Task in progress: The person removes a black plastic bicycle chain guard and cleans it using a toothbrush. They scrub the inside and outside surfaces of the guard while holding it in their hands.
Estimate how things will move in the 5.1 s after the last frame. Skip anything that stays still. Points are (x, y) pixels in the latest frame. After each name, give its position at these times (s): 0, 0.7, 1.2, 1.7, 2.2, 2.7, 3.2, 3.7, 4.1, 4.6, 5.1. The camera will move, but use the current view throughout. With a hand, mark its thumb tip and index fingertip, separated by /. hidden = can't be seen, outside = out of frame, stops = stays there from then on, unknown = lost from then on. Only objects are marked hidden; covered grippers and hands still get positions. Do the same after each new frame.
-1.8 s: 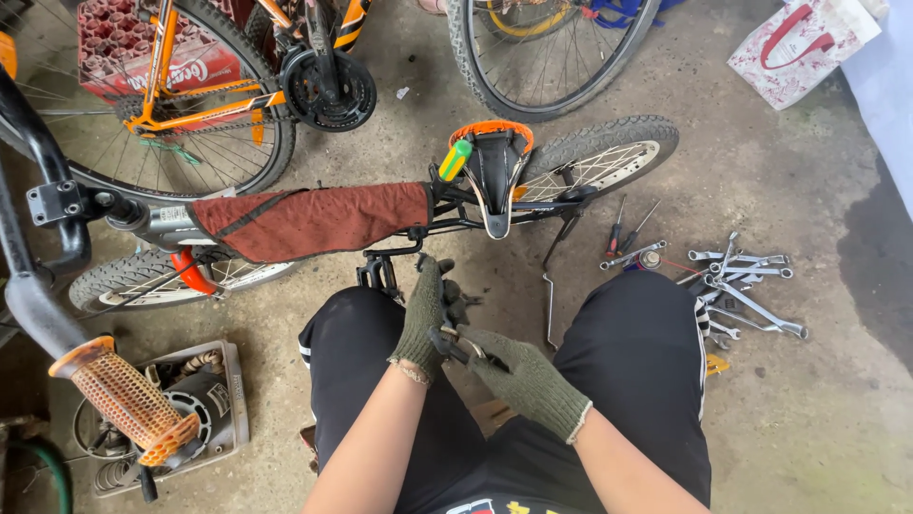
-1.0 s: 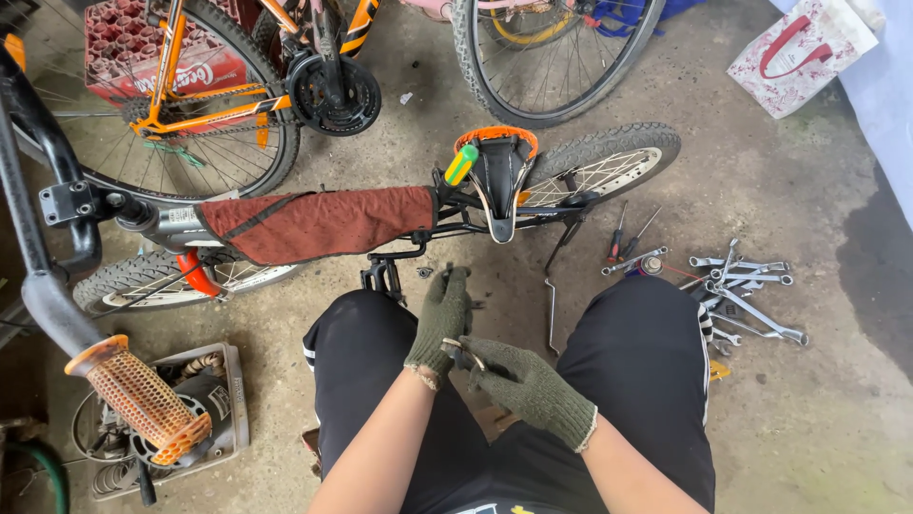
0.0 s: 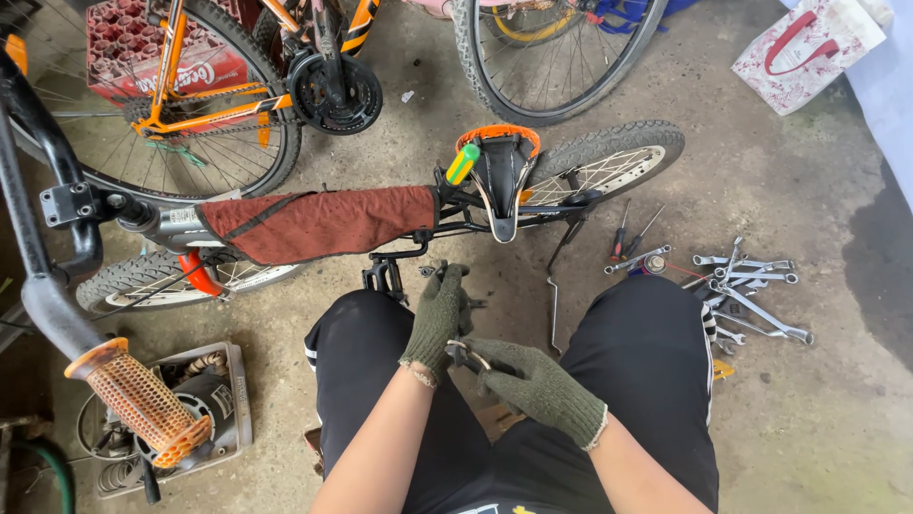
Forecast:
curved black plastic guard: (459, 326) (468, 320) (482, 299) (460, 291) (444, 280) (460, 265) (467, 267) (468, 281) (476, 282) (487, 277) (484, 282)
white toothbrush: (484, 363) (495, 350) (530, 320) (509, 322) (508, 323) (531, 307) (522, 310) (511, 317) (509, 318) (516, 313) (515, 314)
left hand: (452, 271)/(468, 271) (466, 278)/(470, 272) (479, 276)/(494, 278) (458, 278)/(470, 283) (447, 266)/(464, 270) (513, 302)/(499, 271) (486, 284)/(489, 274) (447, 268)/(462, 265) (463, 267)/(475, 270) (493, 283)/(497, 290) (498, 287)/(501, 294)
right hand: (488, 383)/(461, 348) (483, 373)/(471, 350) (515, 334)/(500, 327) (516, 332)/(500, 323) (495, 341)/(507, 303) (528, 325)/(516, 313) (520, 338)/(525, 292) (511, 343)/(504, 299) stops

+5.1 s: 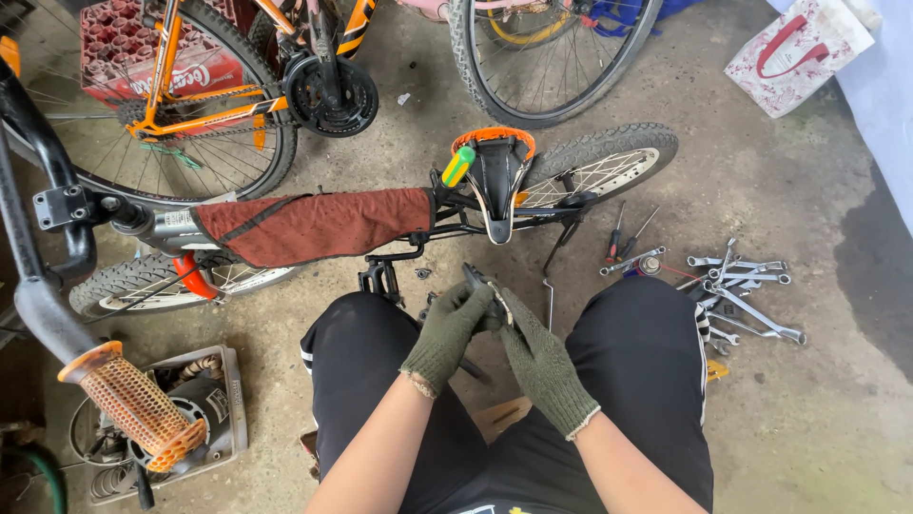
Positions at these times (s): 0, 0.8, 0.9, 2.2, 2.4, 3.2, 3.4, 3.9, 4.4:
curved black plastic guard: (478, 281) (467, 286) (481, 286) (477, 278) (490, 280) (476, 270) (492, 276) stops
left hand: (491, 286)/(495, 293) (468, 274)/(475, 284) (493, 286)/(495, 299) (476, 278)/(485, 283) (501, 288)/(505, 299) (479, 284)/(488, 293) (504, 295)/(507, 300) (505, 301)/(507, 307) (502, 304)/(508, 313)

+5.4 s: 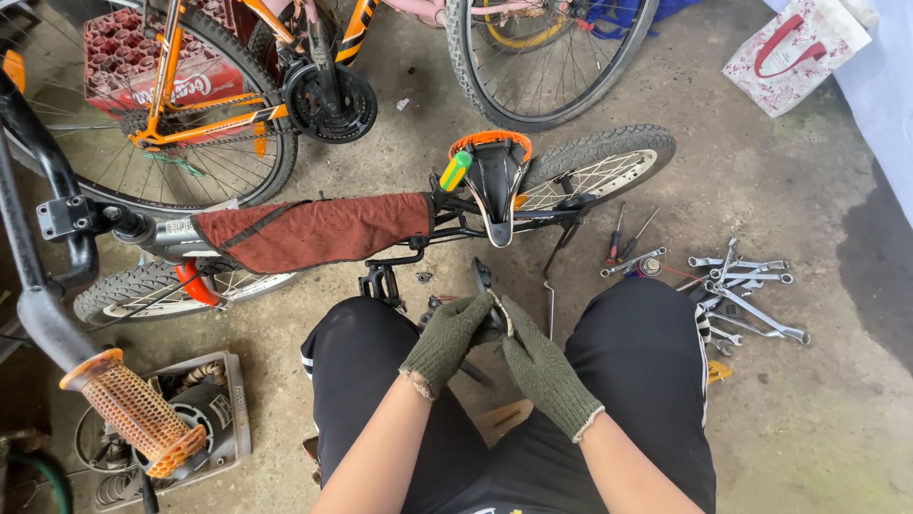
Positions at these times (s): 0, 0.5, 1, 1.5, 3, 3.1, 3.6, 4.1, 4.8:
curved black plastic guard: (485, 283) (465, 274) (464, 271) (468, 272) (472, 271) (478, 273) (466, 276) stops
left hand: (501, 297)/(505, 306) (474, 287)/(478, 287) (467, 282)/(475, 289) (466, 289)/(482, 288) (472, 292)/(487, 296) (479, 295)/(494, 303) (461, 285)/(477, 285) (462, 285)/(479, 286) (453, 283)/(470, 283)
right hand: (507, 346)/(504, 302) (505, 351)/(501, 307) (502, 352)/(497, 309) (502, 354)/(498, 312) (500, 350)/(497, 310) (502, 348)/(500, 306) (499, 354)/(491, 317) (503, 346)/(500, 322) (500, 346)/(500, 338)

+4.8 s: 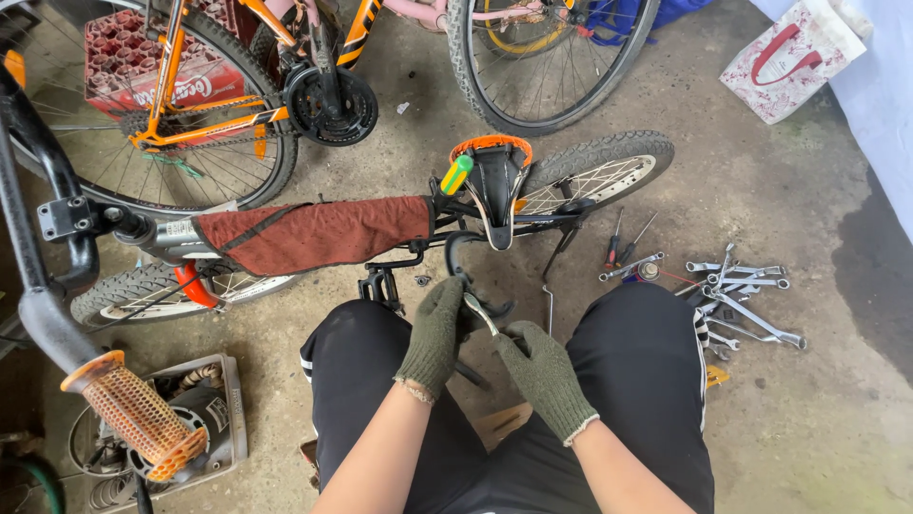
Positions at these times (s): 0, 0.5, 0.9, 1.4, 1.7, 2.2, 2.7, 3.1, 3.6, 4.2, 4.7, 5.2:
left hand: (452, 284)/(469, 285) (452, 282)/(469, 286) (451, 284)/(468, 290) (452, 285)/(469, 288) (442, 281)/(461, 282) (435, 279)/(458, 288) (447, 284)/(460, 277) (450, 287)/(464, 282) (458, 293)/(467, 290) (468, 293)/(479, 290) (468, 293)/(482, 285) (474, 299)/(484, 298)
right hand: (499, 347)/(499, 339) (499, 345)/(505, 357) (497, 345)/(503, 355) (499, 344)/(503, 353) (498, 345)/(501, 351) (495, 347)/(500, 356) (496, 345)/(499, 362) (493, 344)/(493, 367) (494, 345)/(491, 373) (495, 339)/(488, 366) stops

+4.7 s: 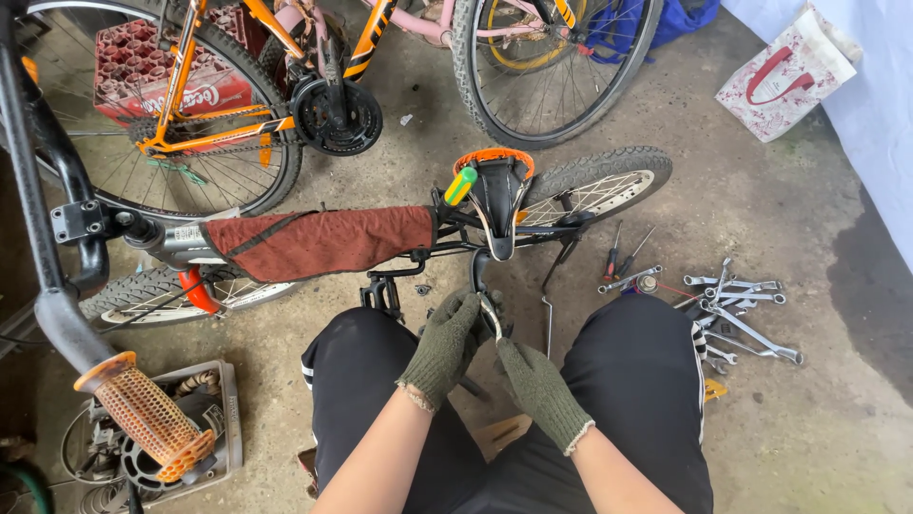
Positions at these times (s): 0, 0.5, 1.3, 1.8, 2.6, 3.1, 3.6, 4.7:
curved black plastic guard: (478, 286) (478, 283) (475, 281) (490, 290) (505, 296) (501, 293) (499, 294) (518, 297)
white toothbrush: (496, 326) (497, 322) (497, 326) (505, 331) (515, 325) (511, 330) (511, 328) (522, 322)
left hand: (473, 301)/(488, 293) (480, 307)/(490, 306) (476, 303)/(484, 299) (494, 315)/(498, 315) (504, 328)/(507, 319) (501, 323)/(504, 316) (501, 324)/(499, 286) (504, 337)/(512, 298)
right hand: (502, 345)/(491, 365) (501, 345)/(491, 372) (500, 347)/(491, 381) (513, 341)/(497, 369) (514, 340)/(497, 378) (517, 337)/(501, 373) (517, 331)/(505, 370) (531, 324)/(515, 358)

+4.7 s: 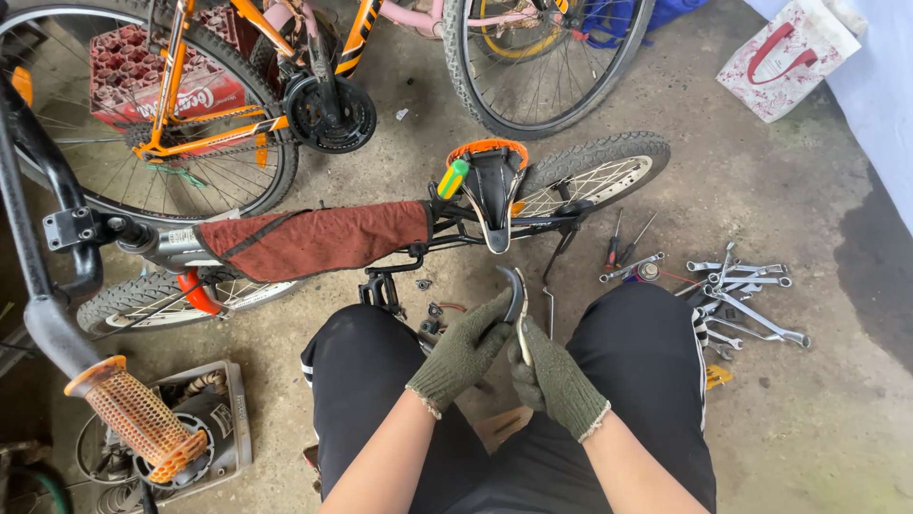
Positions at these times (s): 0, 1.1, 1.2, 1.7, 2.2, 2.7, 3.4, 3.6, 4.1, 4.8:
curved black plastic guard: (515, 296) (502, 293) (509, 297) (517, 302) (519, 303) (510, 301) (501, 299) (512, 301) (513, 301) (496, 300)
left hand: (503, 335)/(509, 296) (497, 331)/(500, 289) (501, 333)/(505, 291) (503, 343)/(514, 297) (505, 346)/(518, 305) (502, 339)/(507, 295) (492, 335)/(502, 292) (494, 341)/(510, 299) (494, 337)/(512, 298) (493, 308)/(505, 302)

